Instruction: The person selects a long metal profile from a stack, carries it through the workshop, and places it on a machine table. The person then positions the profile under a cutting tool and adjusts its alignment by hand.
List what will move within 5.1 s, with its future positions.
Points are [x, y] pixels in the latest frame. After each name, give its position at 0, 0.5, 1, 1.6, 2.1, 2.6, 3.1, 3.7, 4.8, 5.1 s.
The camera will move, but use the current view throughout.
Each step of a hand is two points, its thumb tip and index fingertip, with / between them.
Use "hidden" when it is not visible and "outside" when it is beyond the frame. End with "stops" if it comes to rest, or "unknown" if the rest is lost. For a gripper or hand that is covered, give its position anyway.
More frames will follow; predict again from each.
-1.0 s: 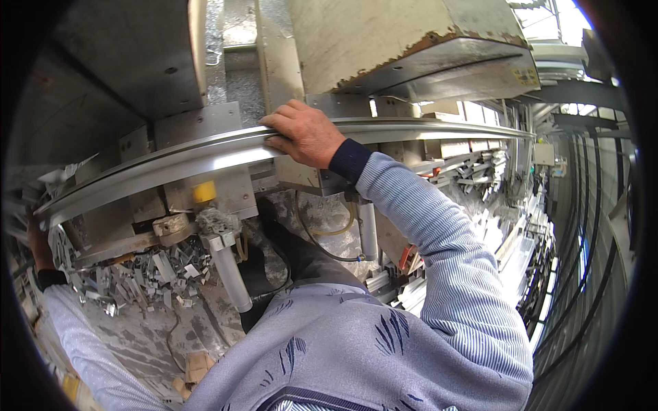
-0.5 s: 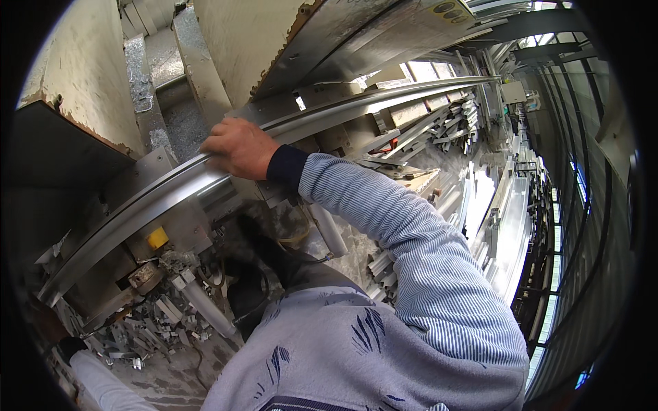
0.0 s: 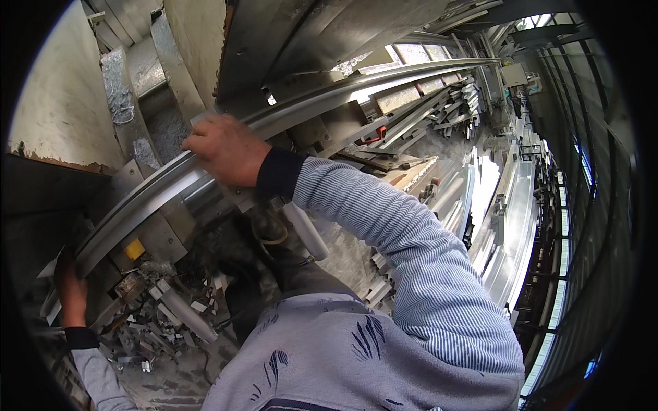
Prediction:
long silver metal profile: [293, 111] [286, 119] [293, 112] [314, 100] [315, 96] [322, 89] [327, 97] [336, 116] [330, 114] [338, 114]
left hand: [75, 279]/[68, 249] [77, 278]/[67, 250] [73, 281]/[63, 259] [64, 305]/[51, 274] [62, 295]/[53, 269] [53, 303]/[44, 274] [61, 313]/[56, 290] [82, 354]/[69, 326] unknown
right hand: [196, 162]/[190, 148] [380, 97]/[375, 97] [356, 85]/[355, 82] [379, 63]/[370, 64] [365, 63]/[360, 66] [384, 58]/[375, 58] [376, 63]/[371, 66] [392, 73]/[390, 79] [414, 76]/[409, 72] [416, 78]/[411, 73]

